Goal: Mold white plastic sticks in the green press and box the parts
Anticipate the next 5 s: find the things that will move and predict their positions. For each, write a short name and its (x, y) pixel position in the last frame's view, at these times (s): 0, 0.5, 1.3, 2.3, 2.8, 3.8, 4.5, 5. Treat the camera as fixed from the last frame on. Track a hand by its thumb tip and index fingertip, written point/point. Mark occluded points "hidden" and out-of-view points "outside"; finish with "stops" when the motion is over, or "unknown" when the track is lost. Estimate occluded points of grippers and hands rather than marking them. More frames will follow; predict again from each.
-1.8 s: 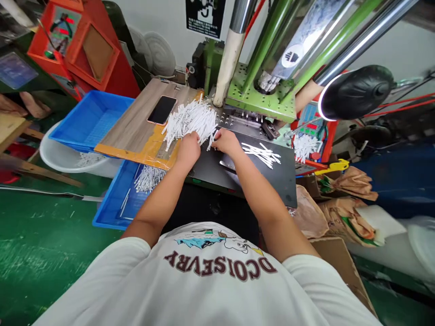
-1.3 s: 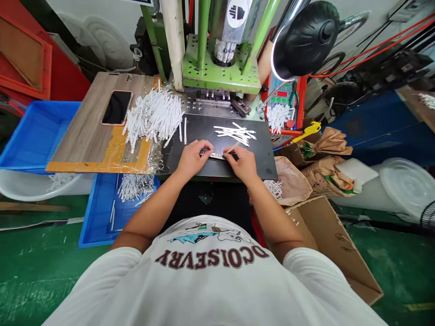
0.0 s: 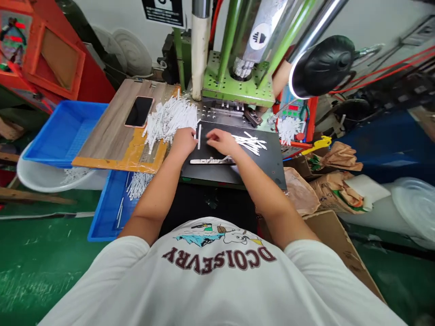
set of white plastic sticks: hidden hidden hidden (243, 101) (243, 101) (236, 87) (231, 80) (262, 115)
left hand: (193, 140)/(194, 137) (192, 145)/(190, 139) (203, 159)/(201, 159) (180, 140)/(184, 138) (185, 149)/(184, 148) (228, 86)/(226, 85) (228, 90)/(230, 95) (237, 126)/(233, 132)
right hand: (207, 143)/(204, 140) (224, 143)/(225, 143) (231, 159)/(230, 158) (229, 163)/(224, 156) (234, 159)/(234, 147) (235, 81)/(234, 79) unknown

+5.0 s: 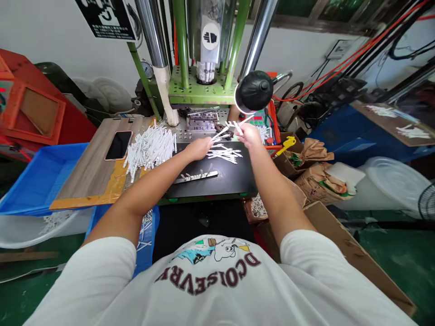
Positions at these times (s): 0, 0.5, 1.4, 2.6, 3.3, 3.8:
slotted metal bar: (195, 177) (195, 177) (229, 149) (201, 116) (191, 118) (199, 116)
slotted metal bar: hidden (208, 115) (189, 166) (206, 174) stops
set of white plastic sticks: (194, 175) (194, 175) (229, 151) (203, 123) (194, 125) (199, 123)
left hand: (213, 144)/(211, 149) (205, 128)/(206, 123) (173, 170)/(175, 169) (189, 115)/(192, 115) (179, 137)/(188, 131) (121, 154)/(124, 135)
right hand: (240, 126)/(239, 127) (266, 160)/(266, 156) (244, 152)/(238, 150) (219, 119)/(218, 118) (212, 129)/(208, 119) (215, 124)/(210, 115)

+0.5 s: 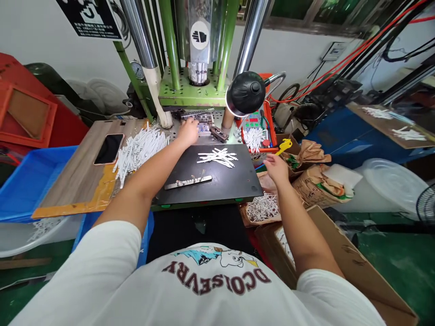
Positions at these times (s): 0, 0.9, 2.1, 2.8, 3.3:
slotted metal bar: (188, 182) (222, 153) (194, 118) (183, 121) (192, 118)
slotted metal bar: (201, 118) (180, 171) (199, 179) stops
set of white plastic sticks: (190, 179) (222, 155) (197, 125) (187, 127) (192, 126)
left hand: (198, 131)/(200, 126) (164, 175)/(167, 174) (182, 118)/(185, 118) (170, 141)/(180, 134) (109, 159)/(114, 139)
right hand: (262, 163)/(261, 159) (238, 156)/(233, 153) (213, 122)/(213, 120) (207, 131)/(202, 122) (209, 127)/(204, 118)

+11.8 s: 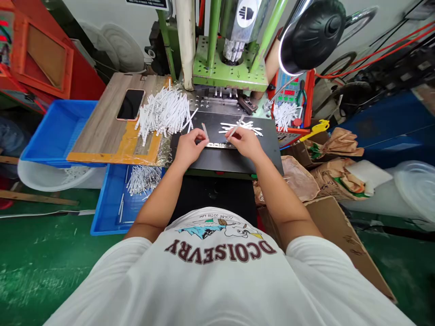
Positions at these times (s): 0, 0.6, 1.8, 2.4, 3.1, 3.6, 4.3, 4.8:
slotted metal bar: (217, 145) (220, 146) (205, 147) (225, 146) (224, 146) (225, 144) stops
bunch of molded white sticks: (242, 129) (242, 129) (242, 129) (242, 129) (242, 129) (260, 140) (267, 148) (276, 158)
left hand: (205, 141)/(205, 140) (215, 144)/(217, 145) (186, 142)/(187, 138) (208, 144)/(214, 146) (208, 143)/(211, 144) (212, 141)/(210, 138) (258, 152)/(266, 135) (269, 156)/(279, 135)
right hand: (229, 138)/(225, 137) (229, 147)/(221, 143) (189, 113)/(189, 113) (241, 132)/(237, 130) (239, 143)/(231, 133) (265, 148)/(265, 143) (271, 159)/(268, 149) (268, 163)/(273, 153)

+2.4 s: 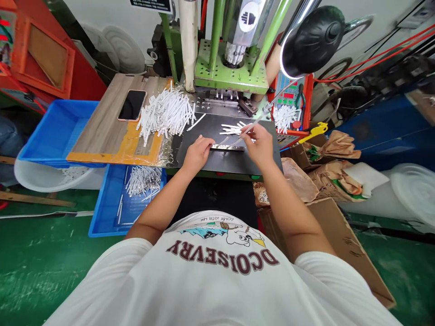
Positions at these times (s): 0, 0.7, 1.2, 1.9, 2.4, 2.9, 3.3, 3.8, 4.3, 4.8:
bunch of molded white sticks: (236, 129) (236, 129) (262, 141) (270, 149) (279, 159) (297, 165) (310, 222) hidden hidden hidden
set of white plastic sticks: hidden hidden hidden (231, 77) (231, 77) (231, 77) (231, 77) (231, 77) (225, 83) (222, 84)
left hand: (210, 144)/(215, 147) (210, 144)/(212, 145) (213, 142)/(211, 139) (259, 153)/(267, 137) (269, 158)/(280, 137) (277, 167)/(291, 144) (285, 179)/(293, 163) (207, 146)/(212, 148) (219, 76)/(218, 70) (225, 78)/(226, 84)
right hand: (243, 133)/(239, 131) (240, 144)/(232, 134) (266, 150)/(266, 145) (271, 160)/(269, 150) (269, 165)/(273, 155) (287, 170)/(290, 170) (302, 213)/(305, 219) (313, 161)/(316, 152) unknown

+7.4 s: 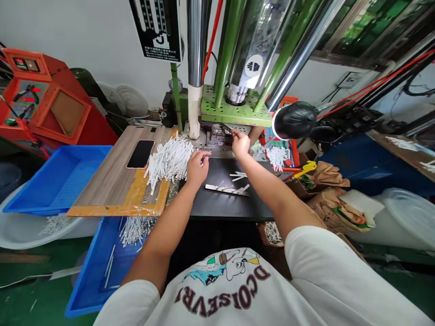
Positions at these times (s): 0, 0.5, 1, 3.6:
slotted metal bar: (229, 129) (244, 174) (222, 202) (222, 213)
left hand: (205, 158)/(211, 155) (231, 175)/(230, 164) (212, 204)/(211, 200) unknown
right hand: (235, 135)/(230, 132) (293, 203)/(278, 196) (249, 209)/(245, 205) unknown

